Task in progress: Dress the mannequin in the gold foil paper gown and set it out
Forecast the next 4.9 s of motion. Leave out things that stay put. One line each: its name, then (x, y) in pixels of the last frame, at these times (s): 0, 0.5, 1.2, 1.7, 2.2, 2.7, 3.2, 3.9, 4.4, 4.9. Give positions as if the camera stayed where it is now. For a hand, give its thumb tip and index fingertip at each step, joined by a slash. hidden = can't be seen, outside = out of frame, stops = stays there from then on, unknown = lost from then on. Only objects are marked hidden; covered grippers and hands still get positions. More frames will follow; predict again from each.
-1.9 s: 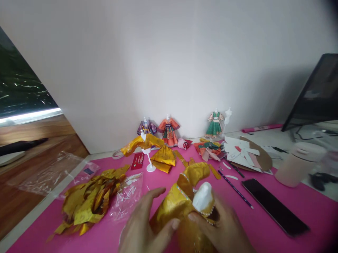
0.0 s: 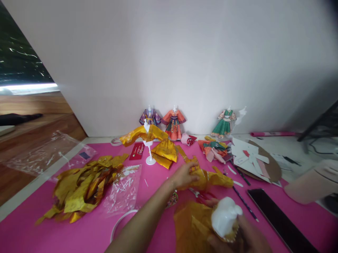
white mannequin in gold foil gown with pearls: hidden (215, 223) (210, 224) (212, 228) (214, 226) (212, 232) (211, 232) (209, 231) (213, 222) (213, 222)
left hand: (202, 169)/(201, 166) (205, 237)/(201, 231) (196, 209)/(191, 209) (189, 209)/(185, 212) (187, 203)/(186, 204) (186, 201)/(183, 200) (193, 197)/(189, 199) (209, 216)/(204, 201) (214, 242)/(212, 208) (217, 247)/(209, 209)

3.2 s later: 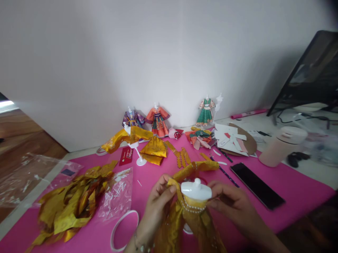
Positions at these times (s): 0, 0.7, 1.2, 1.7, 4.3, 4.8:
white mannequin in gold foil gown with pearls: (193, 211) (191, 211) (194, 202) (194, 202) (179, 208) (175, 209)
left hand: (176, 186)/(173, 188) (189, 198)/(187, 187) (195, 217)/(194, 191) (196, 221)/(191, 192) unknown
right hand: (207, 203)/(208, 204) (196, 202)/(202, 202) (200, 213)/(198, 187) unknown

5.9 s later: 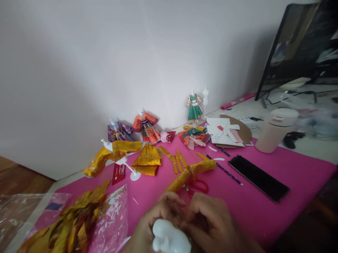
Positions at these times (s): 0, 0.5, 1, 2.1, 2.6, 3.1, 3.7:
white mannequin in gold foil gown with pearls: (174, 240) (186, 235) (191, 231) (186, 230) stops
left hand: outside/(173, 234) (194, 237)/(184, 225) (186, 237)/(184, 226) (195, 233)/(186, 222) (190, 230)/(186, 222) (192, 239)/(186, 218) (187, 226)/(181, 217)
right hand: (182, 221)/(190, 226) (192, 251)/(184, 227) (188, 249)/(185, 224) (196, 241)/(192, 217) (195, 233)/(191, 216) (196, 227)/(191, 213) (193, 219)/(188, 208)

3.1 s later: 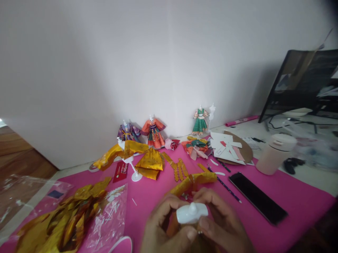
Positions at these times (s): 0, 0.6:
left hand: (196, 231)/(191, 215) (191, 221)/(186, 213)

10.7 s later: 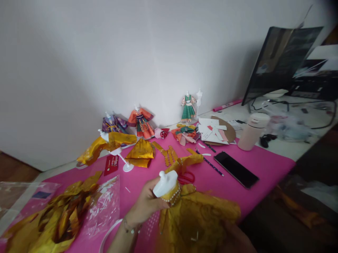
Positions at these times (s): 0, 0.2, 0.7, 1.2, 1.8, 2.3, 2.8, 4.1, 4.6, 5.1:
white mannequin in gold foil gown with pearls: (180, 207) (179, 209) (178, 200) (181, 201) (180, 201) (175, 200) (174, 198) stops
left hand: (172, 206)/(178, 183) (173, 207)/(177, 190) (170, 193)/(170, 175) (174, 197)/(173, 176) (174, 197)/(174, 174) (172, 202)/(174, 174) (170, 204)/(172, 170) (155, 213)/(155, 193) (137, 201)/(142, 192) (162, 177)/(159, 186)

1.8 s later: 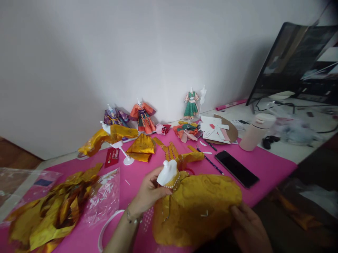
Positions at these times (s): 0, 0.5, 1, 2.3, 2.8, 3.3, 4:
white mannequin in gold foil gown with pearls: (178, 196) (173, 195) (173, 194) (173, 191) stops
gold foil sleeved top: (184, 159) (184, 159) (184, 159) (184, 159) (184, 159) (183, 162) (173, 155)
left hand: (174, 192)/(175, 169) (173, 196)/(175, 169) (170, 198)/(173, 165) (154, 206)/(155, 187) (137, 194)/(142, 185) (161, 172)/(158, 180) (153, 150)/(150, 156)
right hand: (229, 207)/(223, 196) (226, 199)/(216, 191) (219, 200)/(221, 186) (215, 208)/(207, 193) (227, 189)/(218, 186) (219, 185)/(215, 179) (192, 151)/(188, 151)

